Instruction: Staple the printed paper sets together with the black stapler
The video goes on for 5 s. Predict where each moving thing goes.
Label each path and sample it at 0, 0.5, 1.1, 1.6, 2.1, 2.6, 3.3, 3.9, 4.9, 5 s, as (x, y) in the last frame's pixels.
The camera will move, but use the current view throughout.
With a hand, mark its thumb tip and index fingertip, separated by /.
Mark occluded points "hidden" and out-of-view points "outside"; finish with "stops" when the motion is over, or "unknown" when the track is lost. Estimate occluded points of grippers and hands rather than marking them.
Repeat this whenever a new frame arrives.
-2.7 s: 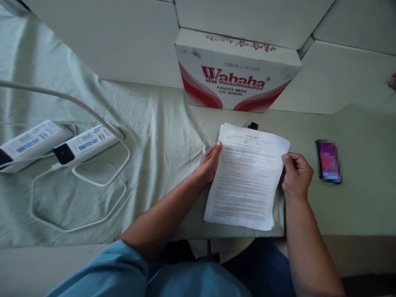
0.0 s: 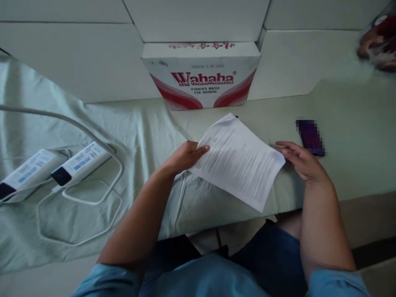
stack of printed paper sheets: (240, 162) (245, 194) (230, 182) (230, 183) (230, 183) (230, 184) (237, 163) (241, 154) (236, 158) (236, 159)
left hand: (210, 149)/(201, 157) (225, 159)/(221, 161) (212, 135)/(218, 133) (220, 138)/(231, 132) (218, 136)/(232, 135) (218, 139)/(231, 136) unknown
right hand: (279, 151)/(274, 147) (253, 148)/(254, 155) (255, 147)/(260, 156) (255, 147)/(260, 156) (255, 147)/(261, 157) (252, 147)/(256, 156) (263, 136)/(262, 135) (275, 132)/(276, 134) (263, 134)/(264, 140) (262, 135)/(263, 140)

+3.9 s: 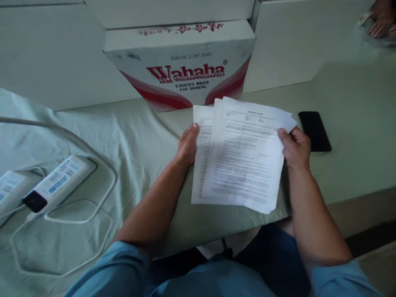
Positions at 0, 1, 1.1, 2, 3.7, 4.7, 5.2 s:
stack of printed paper sheets: (240, 155) (234, 162) (234, 163) (235, 162) (215, 113) (256, 143) (250, 126)
right hand: (277, 129)/(277, 131) (263, 133)/(264, 138) (263, 134)/(264, 139) (267, 130)/(271, 136) (254, 150)/(248, 142) (277, 157)/(281, 145) (274, 149)/(277, 133)

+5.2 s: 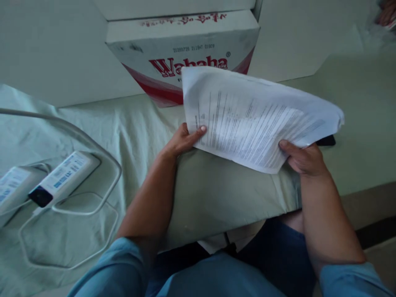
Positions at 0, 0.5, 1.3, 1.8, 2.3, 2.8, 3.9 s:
stack of printed paper sheets: (254, 120) (246, 181) (234, 189) (227, 189) (221, 186) (222, 188) (226, 190)
left hand: (206, 127)/(205, 129) (222, 156)/(206, 160) (211, 139)/(213, 142) (210, 136)/(213, 138) (212, 132)/(221, 129) (225, 134)/(230, 128) (226, 137)/(233, 134)
right hand: (278, 143)/(281, 127) (288, 148)/(273, 130) (254, 145)/(256, 154) (254, 147)/(258, 157) (253, 147)/(260, 157) (253, 147)/(262, 157) (253, 146)/(256, 155)

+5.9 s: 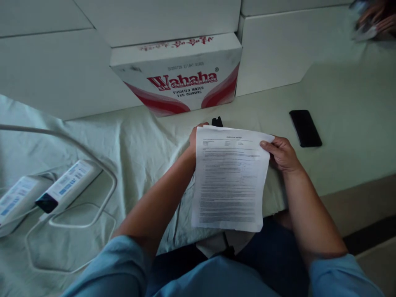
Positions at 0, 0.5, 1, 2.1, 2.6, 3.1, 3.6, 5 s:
stack of printed paper sheets: (230, 178) (229, 185) (230, 183) (228, 189) (228, 189) (228, 190) (226, 187) (226, 172)
black stapler: hidden (206, 126) (216, 120) (194, 130) (188, 131) (199, 126) (198, 123) (198, 123)
right hand: (260, 143)/(257, 146) (256, 146)/(254, 151) (257, 146)/(253, 148) (252, 150)/(249, 153) (251, 150)/(250, 156) (251, 151)/(251, 157) (249, 147)/(247, 148) (245, 145)/(253, 146)

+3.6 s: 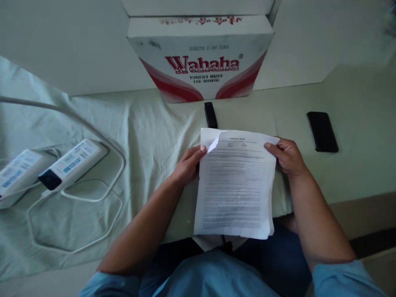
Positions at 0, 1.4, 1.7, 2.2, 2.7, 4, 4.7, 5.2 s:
stack of printed paper sheets: (236, 183) (237, 168) (236, 169) (235, 170) (235, 168) (230, 149) (259, 153) (265, 146)
left hand: (206, 146)/(214, 154) (196, 134)/(210, 141) (202, 143)/(206, 144) (197, 136)/(210, 140) (196, 135)/(208, 141) (185, 130)/(195, 133) (205, 156)/(202, 145) (207, 154)/(205, 154)
right hand: (264, 144)/(260, 146) (260, 142)/(266, 144) (260, 142)/(265, 145) (258, 143)/(263, 146) (262, 140)/(266, 143) (257, 165)/(254, 147) (297, 155)/(298, 148) (272, 158)/(272, 148)

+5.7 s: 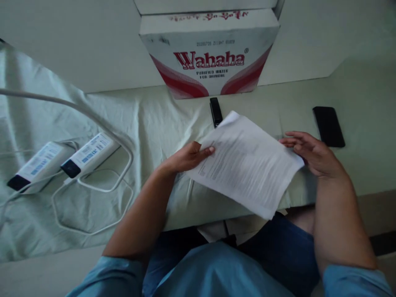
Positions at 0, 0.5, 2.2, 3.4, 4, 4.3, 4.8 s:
stack of printed paper sheets: (245, 163) (253, 180) (241, 171) (232, 171) (232, 172) (232, 172) (227, 174)
left hand: (215, 149)/(200, 160) (223, 135)/(221, 148) (219, 140)/(220, 147) (209, 127)/(210, 127) stops
right hand: (290, 146)/(285, 136) (264, 154)/(262, 158) (270, 134)/(269, 139) (247, 129)/(253, 137) (250, 125)/(246, 124) (254, 127)/(248, 124) (250, 128)/(248, 130)

